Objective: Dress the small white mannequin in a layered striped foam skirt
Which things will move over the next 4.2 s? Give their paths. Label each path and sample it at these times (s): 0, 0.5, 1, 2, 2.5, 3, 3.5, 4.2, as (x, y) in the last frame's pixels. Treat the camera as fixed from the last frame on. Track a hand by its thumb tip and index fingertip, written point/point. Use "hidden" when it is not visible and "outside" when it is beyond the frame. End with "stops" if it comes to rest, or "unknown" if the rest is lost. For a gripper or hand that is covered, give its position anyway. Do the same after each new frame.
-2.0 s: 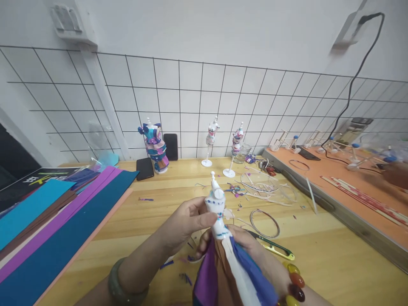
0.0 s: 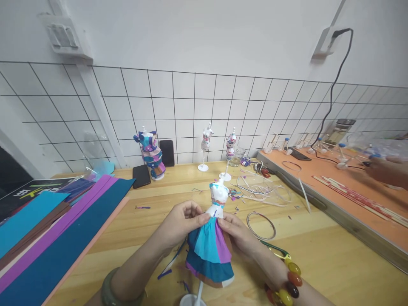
small white mannequin with layered teal and purple skirt: (211, 235) (223, 225) (222, 219) (232, 202) (199, 183) (197, 182) stops
left hand: (213, 216)/(202, 219) (209, 210)/(206, 204) (202, 218)/(211, 214) (192, 209)/(194, 204) (174, 214)/(167, 221) (176, 213)/(167, 220) (176, 214)/(167, 220) (175, 217)/(166, 220)
right hand: (216, 220)/(208, 221) (225, 204)/(218, 210) (226, 203)/(216, 209) (238, 187)/(226, 190) (201, 180)/(202, 181) unknown

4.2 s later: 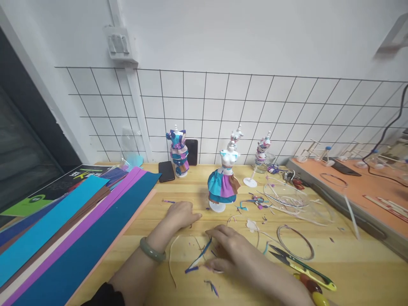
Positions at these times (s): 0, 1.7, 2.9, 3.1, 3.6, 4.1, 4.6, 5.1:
small white mannequin with layered teal and purple skirt: (223, 183) (223, 183) (223, 183) (223, 183) (223, 192) (222, 196) (229, 195) (240, 193)
left hand: (200, 215)/(191, 216) (200, 214)/(191, 217) (201, 211)/(193, 217) (202, 211)/(194, 217) (195, 192)/(197, 194) (205, 193)/(216, 178) (203, 181)/(209, 175) (220, 197)/(232, 185)

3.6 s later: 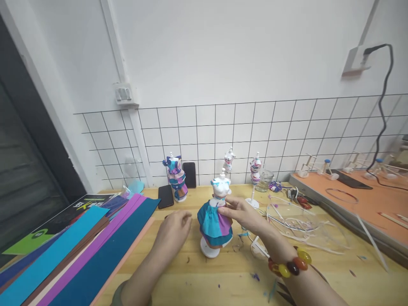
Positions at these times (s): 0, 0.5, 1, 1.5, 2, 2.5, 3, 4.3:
small white mannequin with layered teal and purple skirt: (215, 219) (213, 224) (220, 223) (227, 221) (219, 222) (223, 219) (211, 231) (208, 238)
left hand: (188, 220)/(191, 222) (195, 223)/(205, 205) (191, 210)/(199, 202) (205, 228)/(213, 215) (203, 228)/(211, 228) (196, 226)/(208, 220) (204, 215)/(206, 205) (204, 217)/(208, 226)
right hand: (219, 209)/(214, 208) (214, 212)/(208, 207) (223, 206)/(218, 210) (230, 201)/(223, 206) (223, 204)/(219, 213) (227, 200)/(223, 207) (211, 218)/(203, 209) (209, 211)/(225, 234)

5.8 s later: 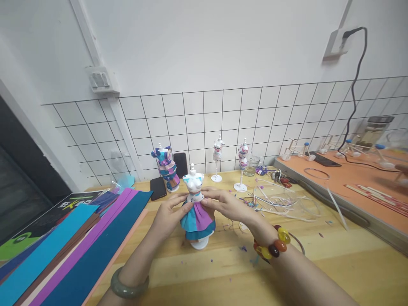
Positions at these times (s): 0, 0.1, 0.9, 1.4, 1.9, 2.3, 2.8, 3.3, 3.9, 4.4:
left hand: (193, 203)/(196, 194) (192, 204)/(196, 194) (192, 205)/(198, 194) (192, 204)/(199, 194) (192, 201)/(195, 189) (195, 204)/(192, 191) (196, 204)/(195, 193) (196, 205)/(196, 194) (188, 205)/(188, 191) (104, 242)/(103, 234)
right hand: (203, 203)/(191, 195) (202, 204)/(190, 196) (203, 208)/(195, 203) (199, 208)/(192, 198) (200, 205)/(193, 196) (201, 205)/(192, 193) (199, 202)/(190, 193) (198, 203)/(190, 196) (203, 198)/(196, 186) (232, 169)/(230, 164)

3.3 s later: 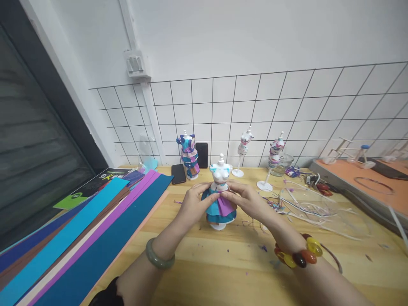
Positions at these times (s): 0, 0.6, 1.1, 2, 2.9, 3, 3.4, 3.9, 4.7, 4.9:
long purple sheet: (119, 211) (119, 211) (119, 211) (97, 228) (106, 214) (97, 212) (30, 212) (92, 248) (69, 244) (4, 269)
left hand: (220, 195)/(220, 184) (211, 193)/(211, 181) (134, 211)/(133, 204) (113, 219)/(110, 214) (115, 209)/(112, 204) (107, 202)/(104, 197) (65, 186)/(62, 182) (112, 211)/(112, 209) (89, 206)/(87, 203) (53, 208)/(58, 207)
right hand: (223, 193)/(214, 185) (229, 189)/(221, 176) (267, 164)/(263, 158) outside/(168, 289) outside/(175, 289) outside/(176, 290) outside/(178, 290) outside/(178, 286) (179, 305)/(177, 288) (179, 303)/(177, 286)

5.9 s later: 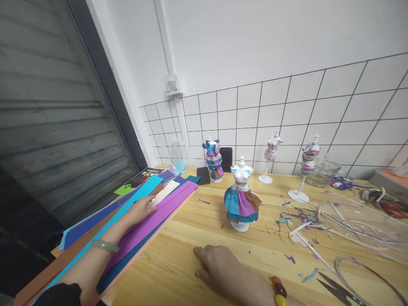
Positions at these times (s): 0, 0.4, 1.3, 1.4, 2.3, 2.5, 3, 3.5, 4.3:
long purple sheet: (150, 224) (140, 228) (136, 228) (136, 228) (135, 227) (133, 229) (136, 228) (169, 182) (177, 197)
long salmon pink sheet: (158, 229) (158, 229) (158, 229) (158, 229) (158, 229) (158, 229) (177, 205) (148, 215) (128, 234)
long dark teal sheet: (131, 254) (131, 254) (131, 254) (131, 254) (131, 254) (131, 254) (131, 254) (187, 175) (192, 180)
left hand: (160, 207)/(159, 198) (173, 210)/(171, 203) (173, 213)/(172, 207) unknown
right hand: (201, 274)/(200, 264) (201, 275)/(200, 265) (201, 273)/(199, 264) (202, 273)/(199, 264) (202, 273)/(199, 264) (202, 273)/(199, 264) (201, 273)/(199, 264) (202, 274)/(201, 265) (199, 268)/(197, 253)

